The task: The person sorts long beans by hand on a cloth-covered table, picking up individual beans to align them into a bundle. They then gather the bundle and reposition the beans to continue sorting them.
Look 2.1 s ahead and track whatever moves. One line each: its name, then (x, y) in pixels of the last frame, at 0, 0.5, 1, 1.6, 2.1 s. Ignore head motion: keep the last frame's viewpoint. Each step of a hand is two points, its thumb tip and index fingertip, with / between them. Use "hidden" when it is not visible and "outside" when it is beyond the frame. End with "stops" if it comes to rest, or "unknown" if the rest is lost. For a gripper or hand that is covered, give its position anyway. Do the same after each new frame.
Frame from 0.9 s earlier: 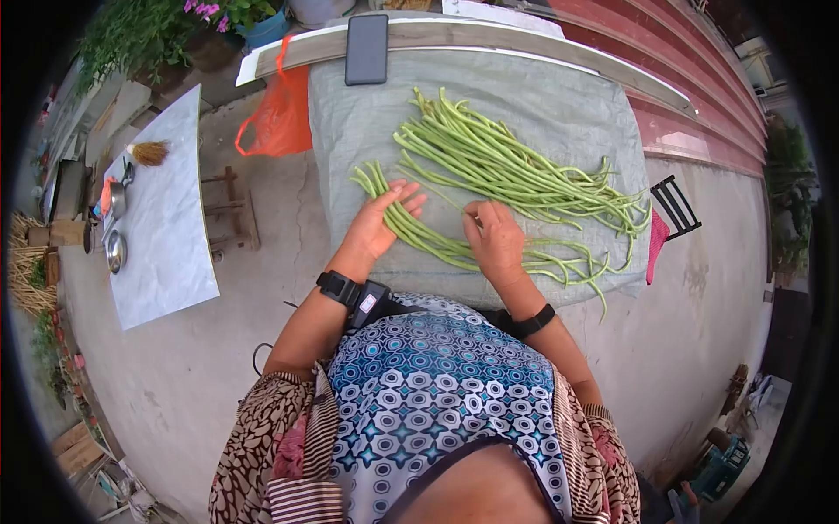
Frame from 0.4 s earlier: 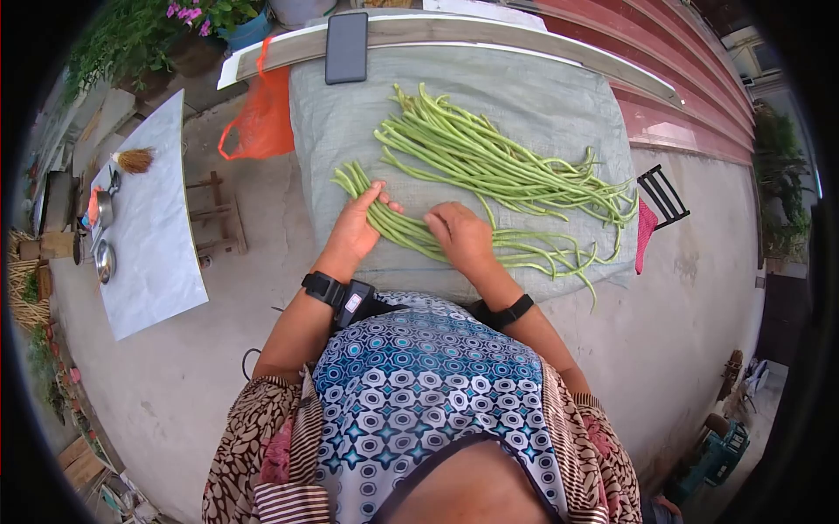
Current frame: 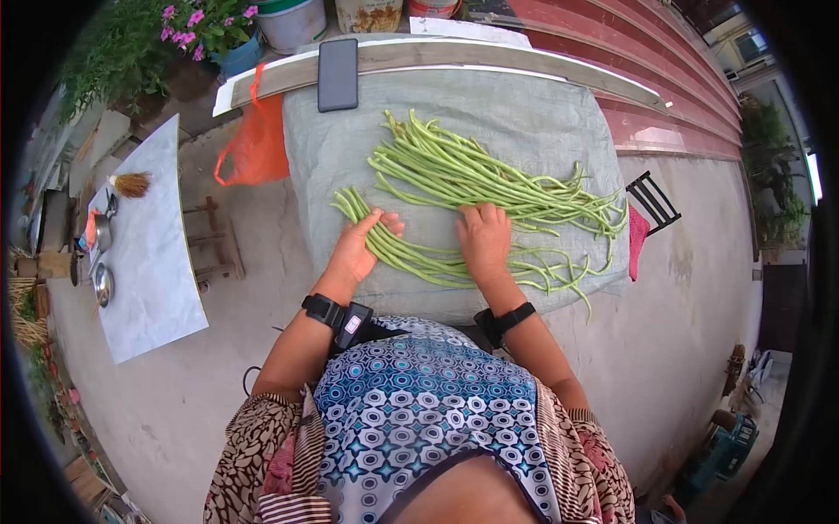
small bundle of long beans: (426, 266) (428, 265) (409, 264) (428, 269) (423, 267)
single long bean: (465, 208) (456, 223) (432, 243) hidden hidden
right hand: (462, 222)/(465, 213) (455, 225)/(460, 216) (418, 244)/(424, 238) (458, 254)/(467, 257) (462, 235)/(458, 223)

